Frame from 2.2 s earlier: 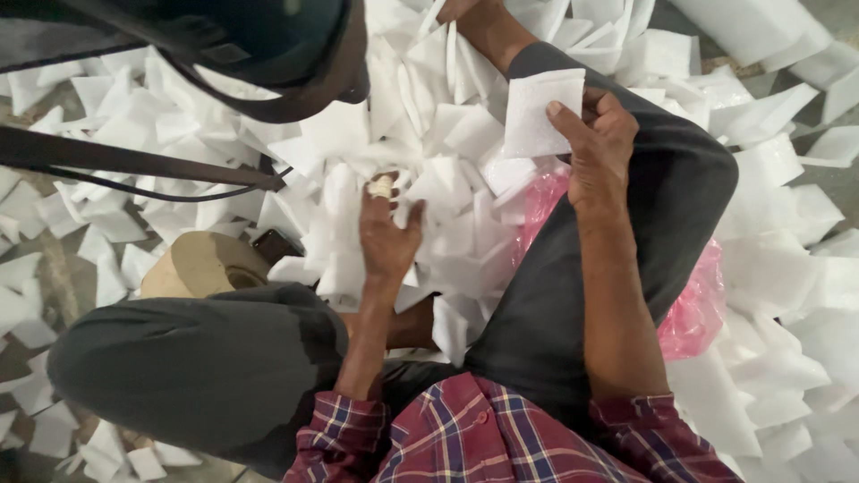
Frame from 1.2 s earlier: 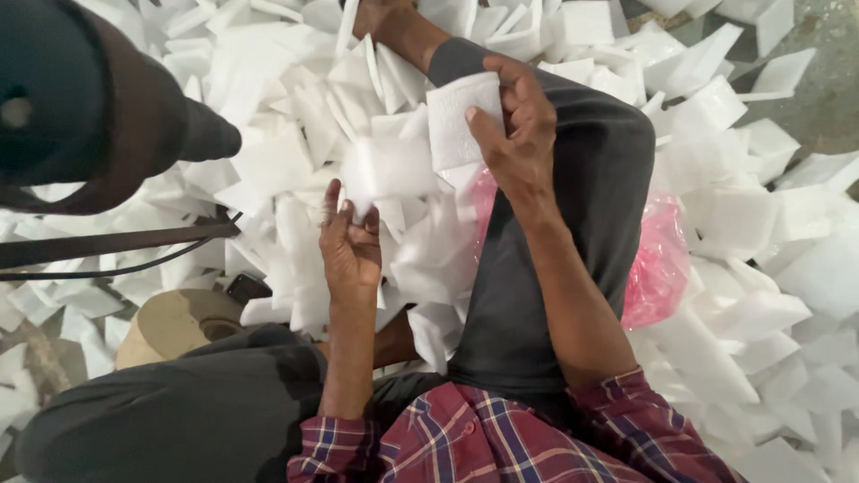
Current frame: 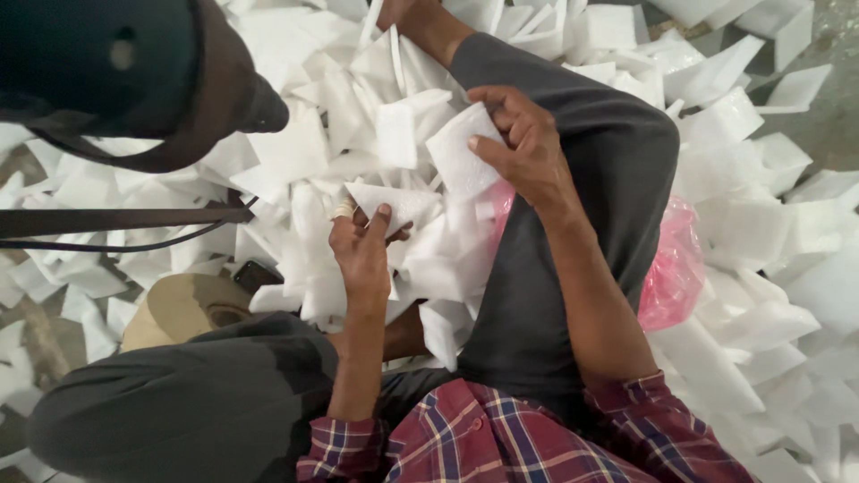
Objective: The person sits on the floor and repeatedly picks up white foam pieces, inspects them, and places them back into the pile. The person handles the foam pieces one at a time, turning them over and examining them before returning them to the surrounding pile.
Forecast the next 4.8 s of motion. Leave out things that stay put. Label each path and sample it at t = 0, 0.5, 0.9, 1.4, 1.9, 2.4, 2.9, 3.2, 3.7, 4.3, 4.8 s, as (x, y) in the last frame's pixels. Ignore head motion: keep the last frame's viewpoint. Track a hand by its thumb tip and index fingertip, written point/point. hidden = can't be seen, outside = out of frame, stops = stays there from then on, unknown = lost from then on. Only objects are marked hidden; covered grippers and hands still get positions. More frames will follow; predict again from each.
folded white foam piece: (464, 152) (462, 153) (437, 182) (454, 187) (436, 266) (399, 281) (405, 267) (401, 244) (345, 162) (379, 208) (418, 223)
flat white foam square: (392, 207) (396, 202) (400, 205) (410, 204) (377, 272) (355, 290) (366, 279) (360, 261) (302, 193) hidden hidden
left hand: (384, 205)/(370, 186) (397, 215)/(384, 193) (388, 221)/(396, 199) (424, 233)/(396, 181) (393, 304)/(351, 251) (365, 304)/(322, 251) (348, 295)/(339, 233) (268, 295)/(329, 212) (191, 229)/(272, 126) (309, 230)/(324, 175) (363, 249)/(365, 196)
right hand: (475, 137)/(476, 92) (466, 137)/(462, 94) (437, 178)/(436, 128) (446, 211)/(467, 124) (433, 305)/(458, 204) (407, 307)/(426, 219) (408, 292)/(428, 203) (403, 271)/(430, 175) (341, 196)/(363, 67) (372, 233)/(386, 149) (406, 251)/(431, 175)

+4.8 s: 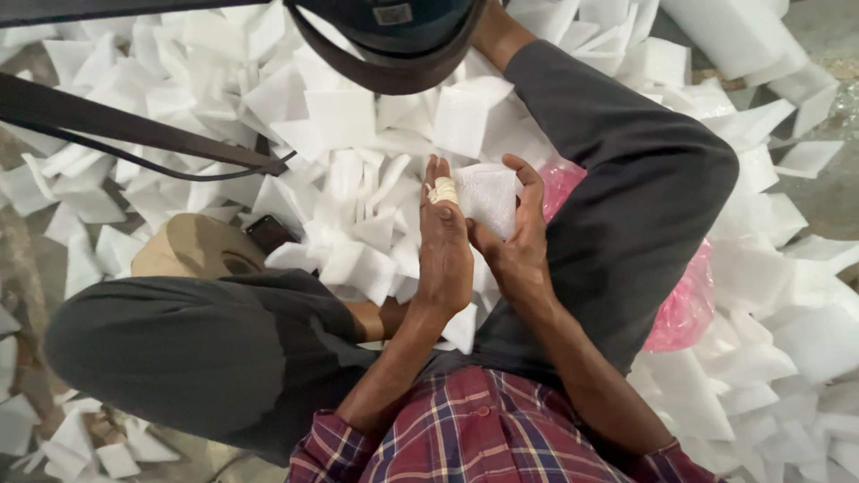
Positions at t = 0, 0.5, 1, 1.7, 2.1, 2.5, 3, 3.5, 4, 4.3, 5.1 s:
folded white foam piece: (489, 199) (519, 217) (509, 229) (517, 245) (514, 252) (512, 252) (502, 246) (489, 183) (449, 140) (458, 205) (475, 236)
flat white foam square: hidden (469, 216) (449, 219) (463, 224) (469, 243) (468, 243) (457, 242) (439, 185) hidden hidden hidden
left hand: (444, 209)/(438, 165) (391, 254)/(448, 165) (406, 220)/(424, 209) (469, 264)/(454, 195) (471, 266)/(458, 205) (470, 268)/(459, 203) (459, 265)/(445, 206) (345, 224)/(404, 147) (463, 176)/(412, 109) (473, 245)/(415, 171) (481, 276)/(440, 206)
right hand: (469, 224)/(507, 158) (521, 261)/(552, 160) (519, 273)/(555, 184) (531, 266)/(533, 211) (520, 258)/(535, 208) (517, 254)/(531, 209) (506, 242)/(510, 197) (493, 177)/(488, 128) (448, 120)/(446, 68) (455, 196)/(451, 166) (472, 230)/(469, 202)

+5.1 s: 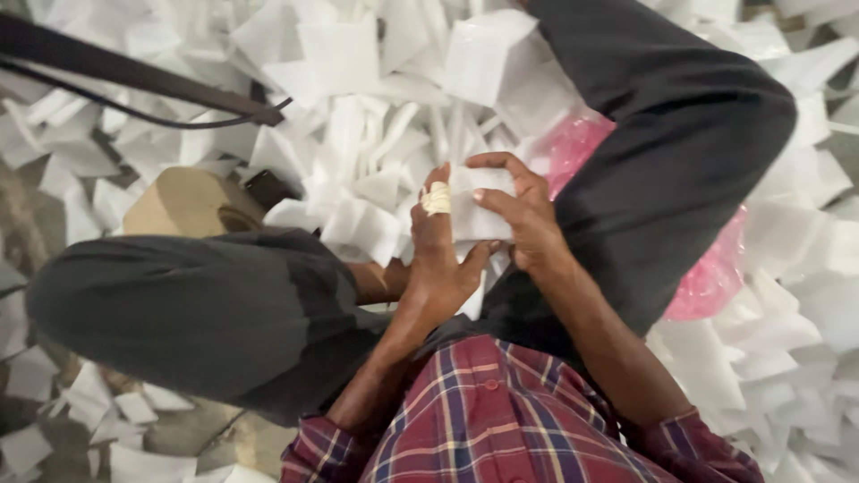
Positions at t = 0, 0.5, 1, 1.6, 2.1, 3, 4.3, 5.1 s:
folded white foam piece: (481, 203) (484, 205) (487, 215) (488, 214) (490, 217) (521, 238) (510, 246) (518, 230)
flat white foam square: hidden (447, 206) (445, 216) (447, 210) (441, 248) hidden (464, 235) (469, 227)
left hand: (486, 245)/(442, 169) (481, 248)/(441, 167) (465, 256)/(448, 180) (458, 245)/(447, 186) (420, 212)/(455, 213) (457, 236)/(464, 206) (471, 246)/(454, 206) (410, 244)/(443, 178)
right hand: (478, 195)/(474, 164) (485, 191)/(476, 166) (540, 177)/(491, 171) (544, 202)/(495, 164) (496, 215)/(498, 197) (515, 197)/(504, 162) (506, 217)/(506, 198) (503, 197)/(497, 180)

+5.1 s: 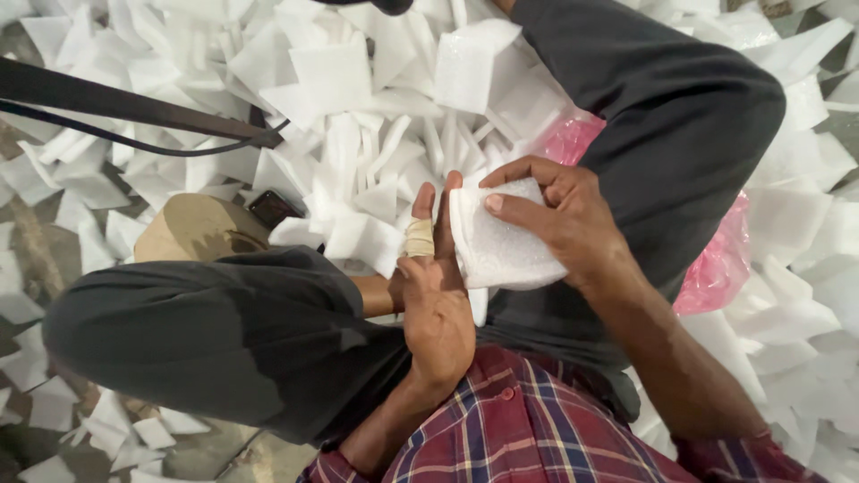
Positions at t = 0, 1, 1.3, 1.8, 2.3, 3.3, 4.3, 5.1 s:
folded white foam piece: (507, 236) (455, 91) (463, 169) (499, 238) (489, 226) (439, 86) (501, 235) (502, 218)
flat white foam square: (459, 236) hidden hidden hidden hidden hidden (468, 222) (451, 216)
left hand: (399, 256)/(430, 189) (366, 138)/(367, 88) (375, 196)/(411, 130) (508, 267)/(450, 186) (463, 239)/(436, 195) (406, 124)/(385, 115) (458, 281)/(443, 277) (442, 233)/(442, 164)
right hand: (491, 204)/(485, 188) (410, 30)/(413, 9) (442, 134)/(441, 118) (491, 206)/(485, 192) (505, 225)/(500, 198) (478, 127)/(462, 122) (523, 295)/(518, 289) (522, 282)/(520, 275)

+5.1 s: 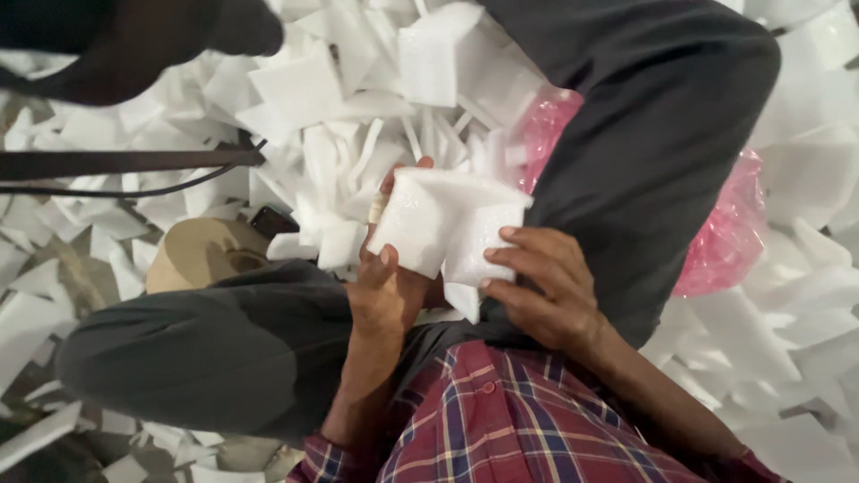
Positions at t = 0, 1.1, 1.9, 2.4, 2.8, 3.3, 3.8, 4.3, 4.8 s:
folded white foam piece: (463, 221) (485, 222) (469, 216) (399, 92) (413, 137) (518, 261) (536, 323) (502, 253) (497, 244)
flat white foam square: (409, 228) (438, 197) (424, 216) hidden hidden hidden hidden hidden hidden
left hand: (393, 253)/(400, 172) (451, 257)/(429, 207) (409, 222)/(412, 183) (315, 91)/(311, 65) (356, 142)/(341, 114) (472, 254)/(467, 226) (487, 297)/(484, 281) (455, 265)/(444, 250) (461, 260)/(447, 247)
right hand: (497, 283)/(490, 279) (504, 208)/(504, 175) (463, 197)/(459, 164) (375, 54)/(364, 6) (395, 116)/(384, 80) (503, 227)/(493, 205) (515, 295)/(503, 280) (507, 292)/(536, 201) (487, 272)/(515, 195)

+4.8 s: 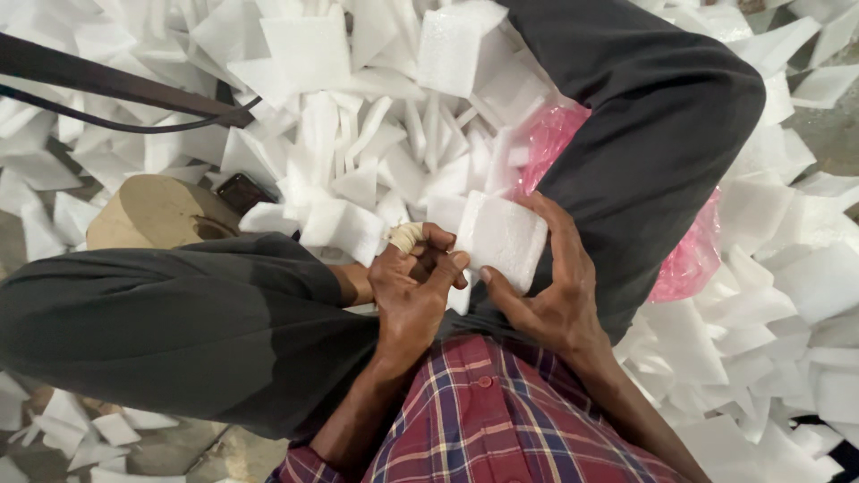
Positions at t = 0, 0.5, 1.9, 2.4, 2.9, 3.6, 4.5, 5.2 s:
folded white foam piece: (503, 241) (495, 245) (514, 251) (507, 260) hidden hidden hidden hidden
folded white foam piece: (456, 48) (456, 48) (456, 48) (456, 48) (456, 48) (427, 77) (371, 109) (473, 175)
left hand: (462, 253)/(449, 238) (462, 275)/(463, 242) (470, 277)/(475, 260) (469, 276)/(468, 270) (431, 230)/(443, 222) (404, 208)/(404, 205) (347, 176)/(314, 132) (406, 197)/(400, 147)
right hand: (489, 268)/(535, 196) (488, 276)/(523, 202) (502, 227)/(480, 206) (488, 235)/(472, 218) outside (432, 94)/(443, 33) (402, 142)/(427, 12) (491, 176)/(513, 112)

